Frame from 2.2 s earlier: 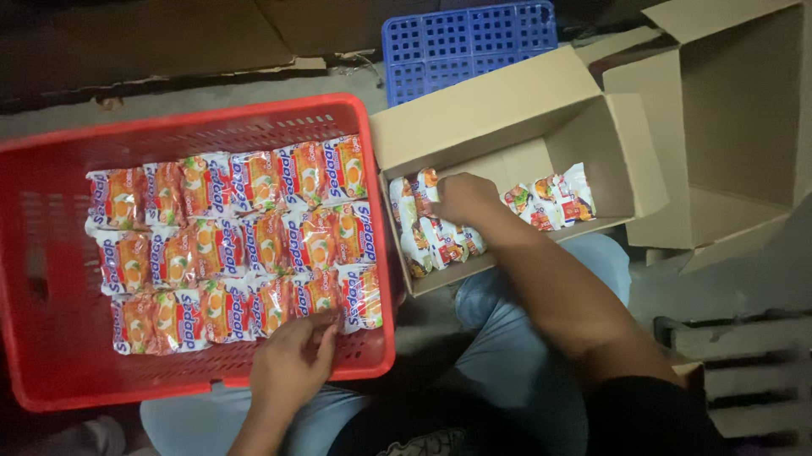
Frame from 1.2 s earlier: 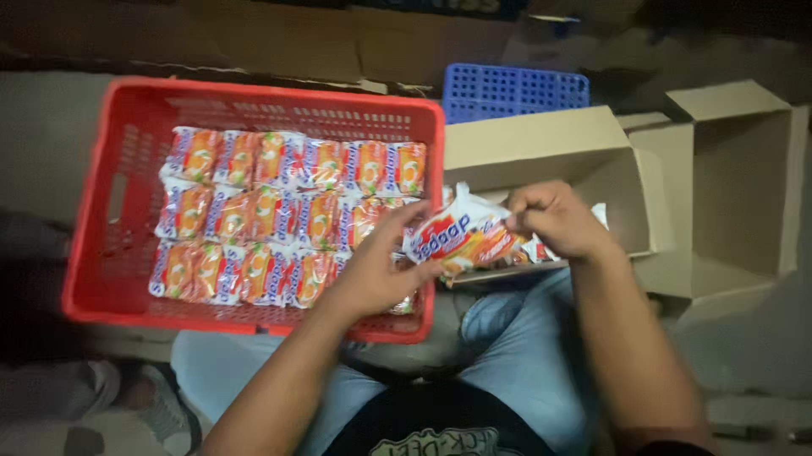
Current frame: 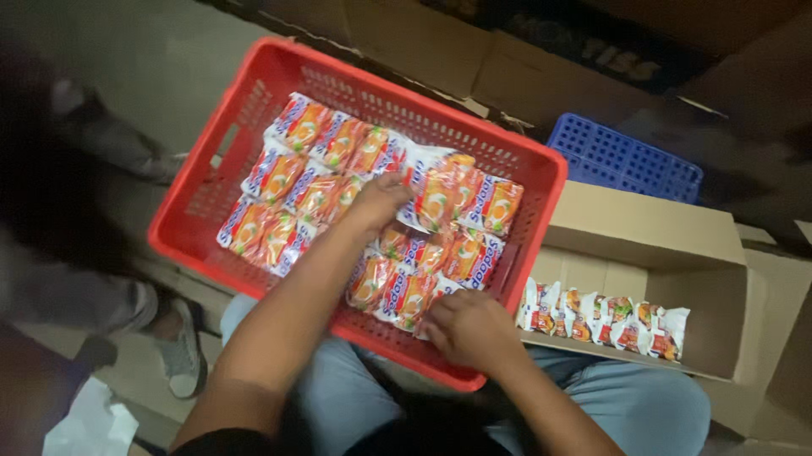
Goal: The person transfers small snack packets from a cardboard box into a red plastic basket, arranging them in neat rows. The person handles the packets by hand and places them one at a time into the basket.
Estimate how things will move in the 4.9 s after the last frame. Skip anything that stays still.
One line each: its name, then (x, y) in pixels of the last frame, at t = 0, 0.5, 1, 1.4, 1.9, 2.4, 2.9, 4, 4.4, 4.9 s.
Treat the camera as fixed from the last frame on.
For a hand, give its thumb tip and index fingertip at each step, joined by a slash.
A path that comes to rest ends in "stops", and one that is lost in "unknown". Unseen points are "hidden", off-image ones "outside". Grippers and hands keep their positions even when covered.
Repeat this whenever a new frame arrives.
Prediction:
orange and white Sedaap noodle packet: (430, 189) (495, 204) (501, 202) stops
orange and white Sedaap noodle packet: hidden hidden hidden hidden (532, 253) (546, 259) (607, 269) (480, 253) stops
left hand: (415, 189)/(404, 177) (491, 192)/(469, 202) (484, 199)/(488, 193) (429, 284)/(426, 275) (413, 318)/(404, 310) (412, 317)/(405, 310) (458, 291)/(460, 278) (474, 253)/(460, 244) (465, 247)/(455, 241) (460, 296)/(451, 285)
right hand: (427, 329)/(435, 322) (433, 321)/(444, 318) (443, 320)/(442, 320) (584, 264)/(571, 285) (521, 266)/(529, 274) (564, 268)/(560, 274) (667, 286)/(669, 289) (510, 265)/(505, 264) (514, 262)/(505, 264) (592, 276)/(588, 279)

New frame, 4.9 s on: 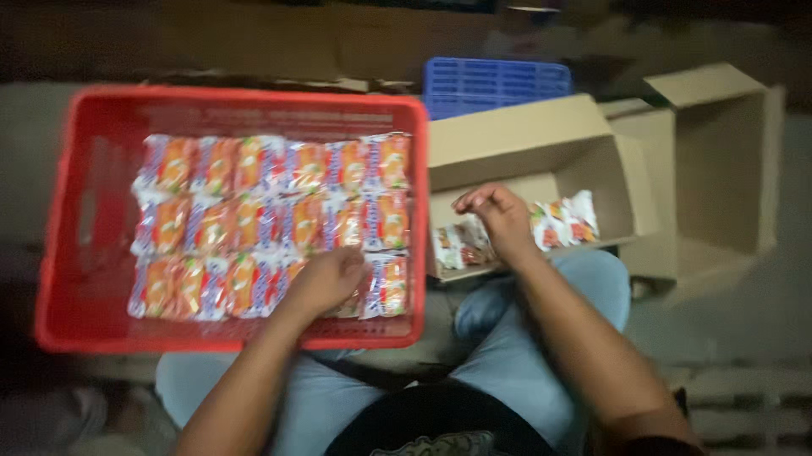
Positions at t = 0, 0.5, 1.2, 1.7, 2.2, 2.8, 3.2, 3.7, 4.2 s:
orange and white Sedaap noodle packet: (581, 217) (581, 217) (575, 227) (569, 219) (580, 197) (383, 266) (343, 264) (382, 282) (385, 284)
left hand: (367, 266)/(361, 259) (349, 305)/(340, 304) (340, 303)/(331, 297) (340, 304)/(332, 298) (343, 297)/(343, 293) (357, 283)/(358, 239) (328, 274)/(314, 259) (369, 290)/(354, 281) (367, 286)/(358, 277)
right hand: (470, 197)/(469, 201) (523, 205)/(514, 206) (571, 209)/(574, 200) (590, 233)/(580, 214) (600, 196)/(593, 172) (394, 220)/(379, 213) (381, 189)/(378, 192) (381, 189)/(378, 192) (441, 164)/(434, 167)

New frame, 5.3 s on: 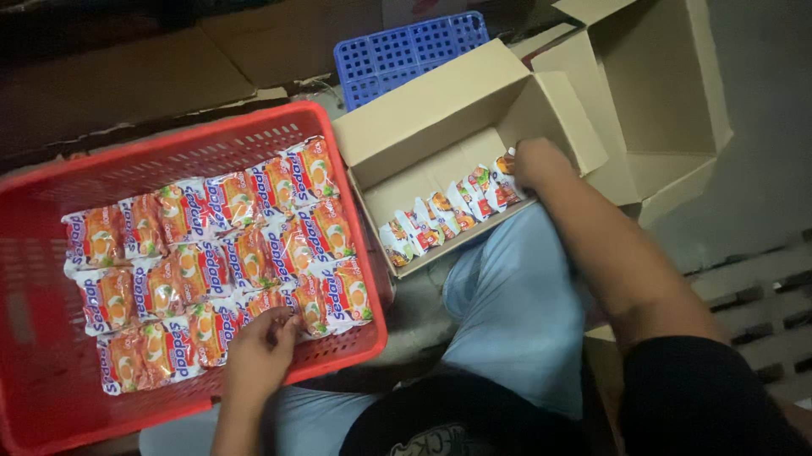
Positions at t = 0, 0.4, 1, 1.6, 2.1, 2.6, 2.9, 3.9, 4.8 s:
orange and white Sedaap noodle packet: (509, 174) (540, 151) (391, 271) (349, 321) (209, 240) (249, 188) (263, 185) stops
left hand: (292, 323)/(289, 315) (296, 319)/(302, 308) (379, 303)/(359, 257) (326, 355)/(309, 317) (205, 270)/(175, 248) (244, 207)/(235, 191) (256, 201)/(235, 181) (317, 336)/(308, 329) (315, 330)/(313, 325)
right hand: (531, 187)/(526, 172) (577, 134)/(572, 122) (425, 237)/(407, 236) (392, 281)/(380, 267) (343, 283)/(345, 269) (338, 293)/(332, 287) (340, 291)/(331, 286) (520, 148)/(524, 141) (513, 195)/(515, 187)

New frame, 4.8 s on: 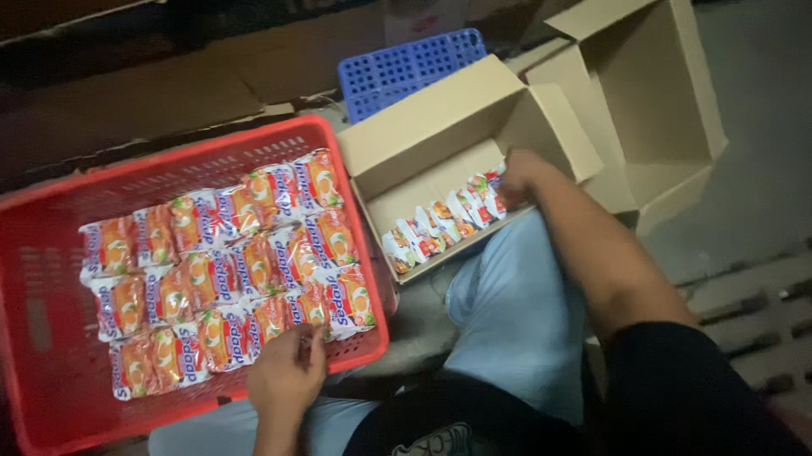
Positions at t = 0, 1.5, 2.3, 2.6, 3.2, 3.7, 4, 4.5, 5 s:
orange and white Sedaap noodle packet: (506, 186) (237, 293) (292, 255) stops
orange and white Sedaap noodle packet: (486, 196) (486, 196) (486, 196) (486, 196) (486, 196) (482, 195) (484, 185) (507, 169) (372, 308)
left hand: (319, 333)/(317, 330) (210, 312)/(190, 303) (277, 264)/(268, 263) (268, 274)/(257, 271) (328, 338)/(321, 340) (321, 334)/(317, 333) (321, 335)/(319, 332) (312, 331)/(320, 324) (359, 317)/(346, 270)
right hand: (511, 203)/(513, 195) (368, 322)/(369, 308) (373, 322)/(370, 313) (380, 320)/(373, 316) (507, 168)/(503, 169) (483, 212)/(493, 189) (501, 191)/(498, 188) (543, 174)/(525, 156) (387, 283)/(389, 289)

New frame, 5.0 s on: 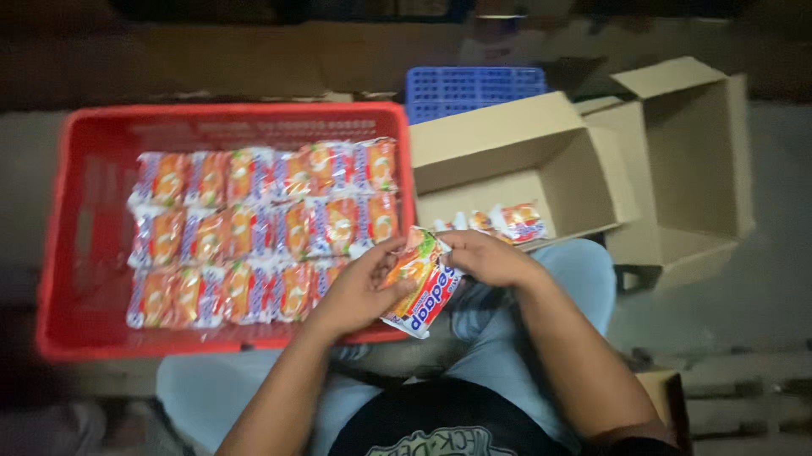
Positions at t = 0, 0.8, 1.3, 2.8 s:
orange and white Sedaap noodle packet: (420, 281) (311, 277) (331, 284) (326, 276)
left hand: (409, 285)/(404, 241) (308, 279)/(291, 274) (321, 285)/(303, 285) (333, 307)/(329, 303)
right hand: (439, 262)/(439, 269) (410, 288)/(409, 266) (407, 288)/(406, 266) (523, 216)/(541, 222)

